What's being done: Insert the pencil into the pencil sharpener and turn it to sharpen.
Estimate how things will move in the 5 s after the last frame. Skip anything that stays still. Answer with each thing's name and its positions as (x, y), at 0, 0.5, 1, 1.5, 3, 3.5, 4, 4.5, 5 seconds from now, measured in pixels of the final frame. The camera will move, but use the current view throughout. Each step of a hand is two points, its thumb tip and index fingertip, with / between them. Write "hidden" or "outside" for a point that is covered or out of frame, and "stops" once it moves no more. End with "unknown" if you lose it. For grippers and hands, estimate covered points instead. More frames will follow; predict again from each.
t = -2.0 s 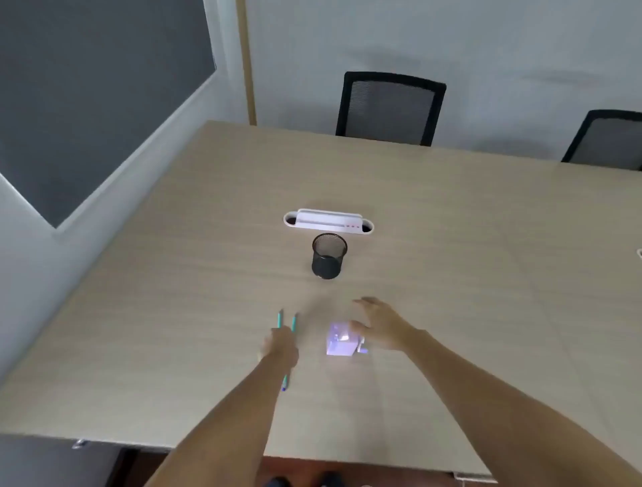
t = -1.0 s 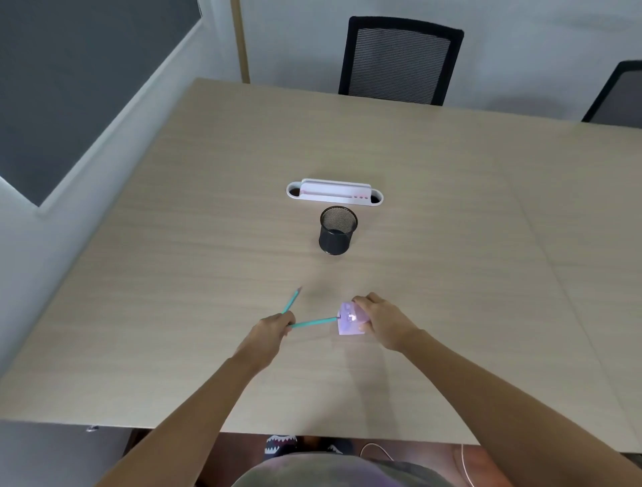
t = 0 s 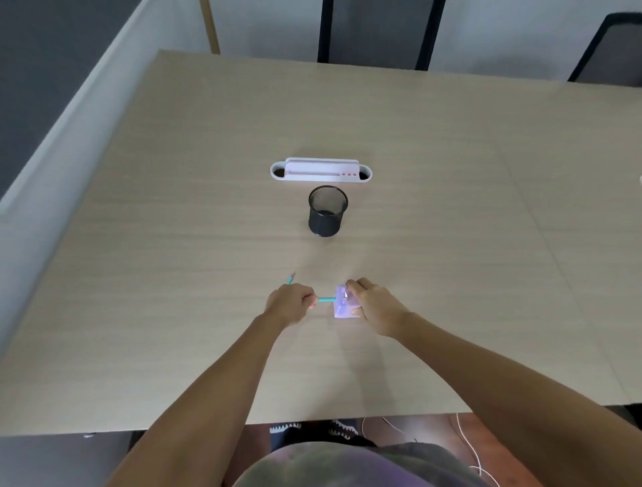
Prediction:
left hand: (307, 296)/(311, 308) (359, 324)/(355, 283) (355, 303)/(354, 289) stops
right hand: (359, 308)/(351, 291) (381, 319)/(374, 310) (376, 318)/(379, 322) (387, 284)/(386, 301) (385, 322)/(386, 331) (386, 326)/(387, 330) (383, 326)/(385, 331) (384, 336)/(383, 332) (378, 318)/(384, 316)

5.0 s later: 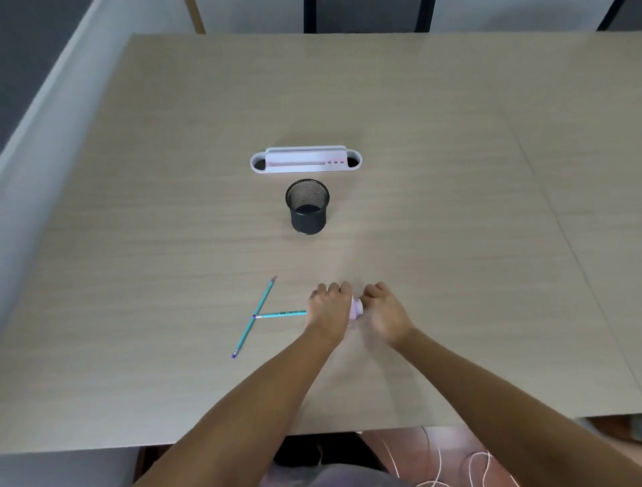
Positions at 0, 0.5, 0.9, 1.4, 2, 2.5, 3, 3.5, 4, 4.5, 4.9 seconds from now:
right hand: (364, 324)/(370, 323) (375, 295)/(372, 297) (367, 339)/(365, 345) (375, 316)/(372, 322) (373, 295)/(365, 290) (372, 335)/(370, 339) (371, 312)/(365, 306) (366, 281)/(369, 295) (365, 318)/(364, 317) (370, 333)/(370, 339) (372, 287)/(374, 299)

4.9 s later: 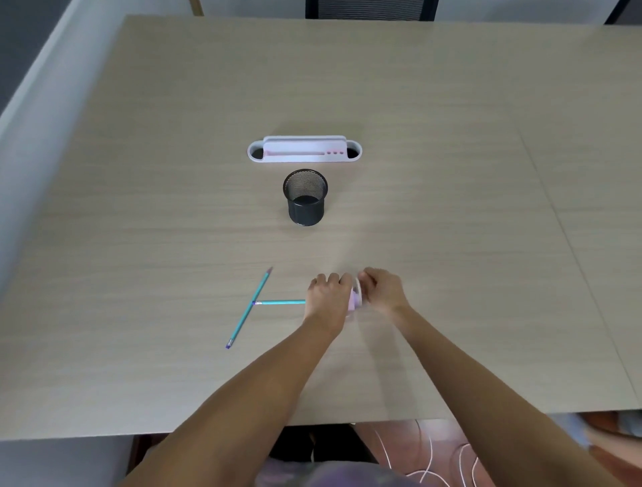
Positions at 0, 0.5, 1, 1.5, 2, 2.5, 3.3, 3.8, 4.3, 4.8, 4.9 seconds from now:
right hand: (369, 281)/(371, 292) (366, 304)/(370, 308) (367, 321)/(369, 330) (368, 280)/(364, 279) (374, 317)/(372, 321) (366, 312)/(365, 320) (369, 317)/(368, 323) (371, 279)/(369, 282) (375, 297)/(373, 303) (367, 322)/(366, 325) (369, 320)/(367, 325)

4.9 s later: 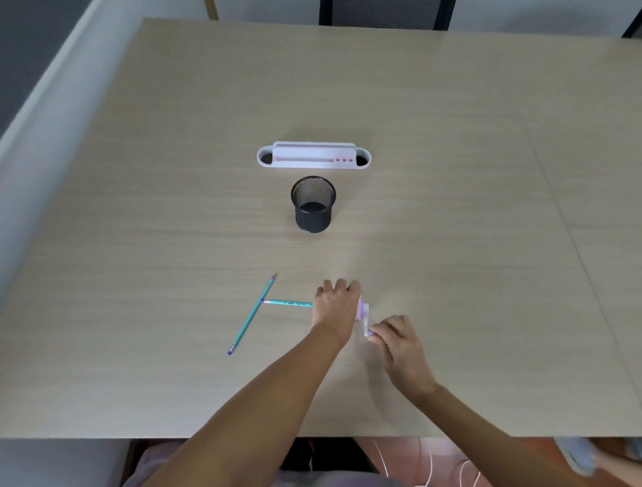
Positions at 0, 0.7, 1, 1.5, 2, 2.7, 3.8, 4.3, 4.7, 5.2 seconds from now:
teal pencil: (302, 303) (302, 303) (302, 303) (302, 303) (302, 303) (302, 303) (302, 303) (302, 318) (296, 315) (227, 310)
left hand: (337, 313)/(347, 295) (338, 314)/(346, 293) (338, 313)/(347, 292) (337, 312)/(347, 293) (340, 316)/(349, 293) (340, 315)/(351, 293) (312, 308)/(319, 280) (323, 308)/(317, 321) (324, 306)/(311, 315) (243, 301)/(244, 307)
right hand: (373, 332)/(371, 337) (375, 337)/(374, 340) (379, 291)/(376, 295) (375, 328)/(372, 334) (375, 280)/(369, 286) (384, 301)/(377, 311) (365, 324)/(352, 288) (352, 324)/(345, 299) stops

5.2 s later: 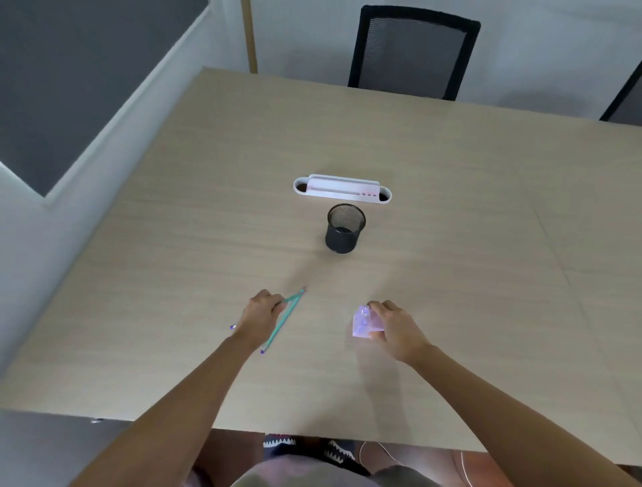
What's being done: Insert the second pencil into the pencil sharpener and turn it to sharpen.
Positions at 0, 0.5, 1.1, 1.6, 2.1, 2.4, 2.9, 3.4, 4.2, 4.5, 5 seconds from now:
teal pencil: (269, 308) (250, 317) (260, 320) stops
teal pencil: (283, 320) (283, 320) (299, 322) (318, 321) (323, 317) (331, 313) (314, 320) stops
left hand: (280, 304)/(279, 310) (264, 310)/(259, 312) (308, 318)/(298, 318) (317, 321)/(318, 327) (330, 315)/(333, 322) (334, 313)/(338, 320) (373, 351)/(368, 301) (352, 327)/(353, 311) (353, 322)/(357, 312) (353, 332)/(360, 310) (349, 336)/(356, 311)
right hand: (376, 331)/(371, 311) (374, 333)/(369, 307) (375, 333)/(372, 312) (376, 332)/(371, 311) (372, 333)/(371, 313) (371, 333)/(370, 312) (391, 346)/(384, 328) (378, 330)/(376, 334) (383, 310)/(378, 319) (387, 312)/(379, 310) (384, 347)/(383, 356)

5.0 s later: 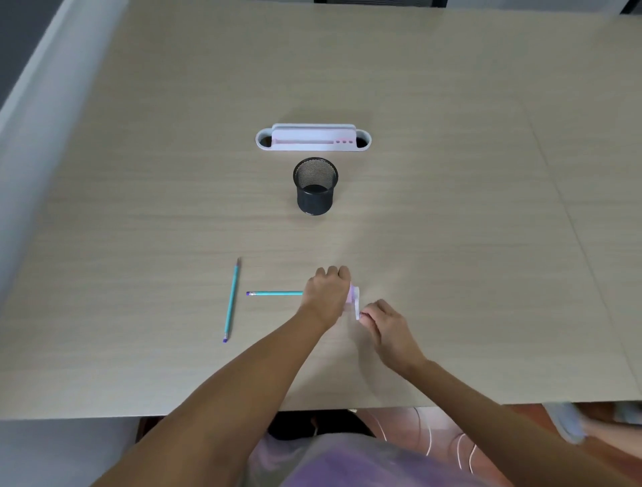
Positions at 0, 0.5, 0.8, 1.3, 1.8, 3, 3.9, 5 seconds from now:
right hand: (365, 316)/(365, 325) (367, 283)/(361, 287) (365, 319)/(363, 326) (364, 279)/(366, 293) (367, 299)/(366, 305) (371, 292)/(372, 310) (368, 300)/(370, 298) (366, 261)/(370, 279)

